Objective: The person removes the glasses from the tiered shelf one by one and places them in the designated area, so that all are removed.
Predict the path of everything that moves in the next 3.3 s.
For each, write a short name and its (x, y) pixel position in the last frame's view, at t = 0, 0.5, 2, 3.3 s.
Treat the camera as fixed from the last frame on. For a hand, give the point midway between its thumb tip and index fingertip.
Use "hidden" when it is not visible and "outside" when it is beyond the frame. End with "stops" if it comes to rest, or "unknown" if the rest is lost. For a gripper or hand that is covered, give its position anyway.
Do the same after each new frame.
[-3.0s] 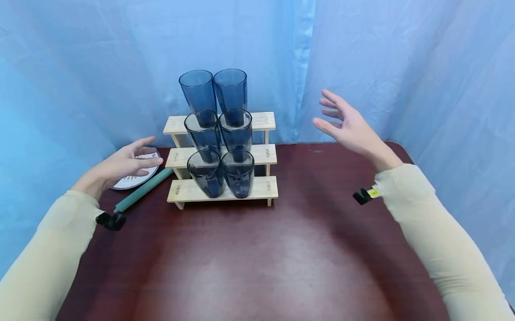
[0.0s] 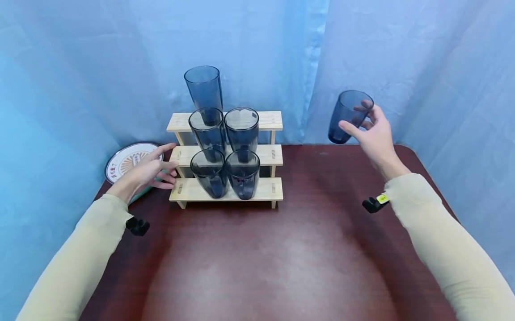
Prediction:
blue translucent glass: (349, 116) (362, 140) (356, 142) (354, 143)
right hand: (353, 114) (367, 136) (360, 141) (365, 108)

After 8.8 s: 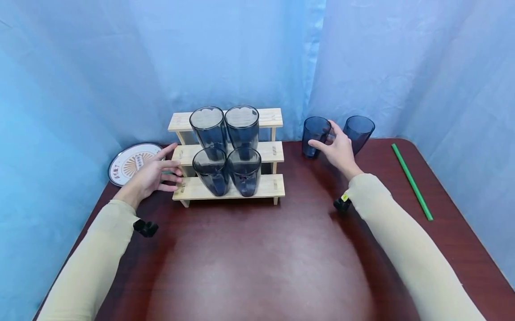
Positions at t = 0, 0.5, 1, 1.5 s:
right hand: (323, 130) (323, 131) (323, 123) (281, 109)

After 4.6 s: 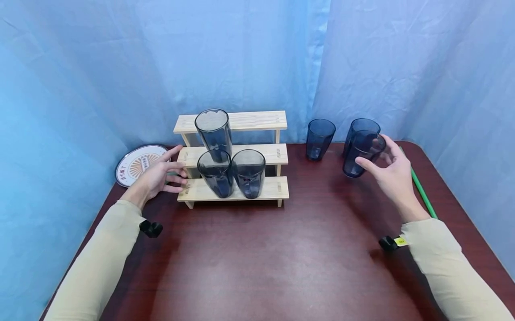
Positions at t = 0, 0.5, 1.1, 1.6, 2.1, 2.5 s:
right hand: (372, 147) (377, 152) (379, 154) (382, 153) (372, 133) (316, 112)

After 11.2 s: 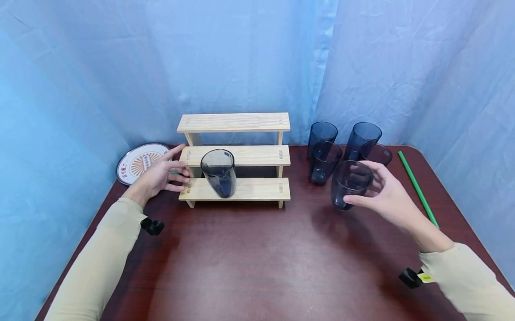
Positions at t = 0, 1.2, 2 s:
smoky gray translucent glass: (350, 185) (378, 192) (377, 192)
right hand: (354, 179) (385, 185) (379, 163)

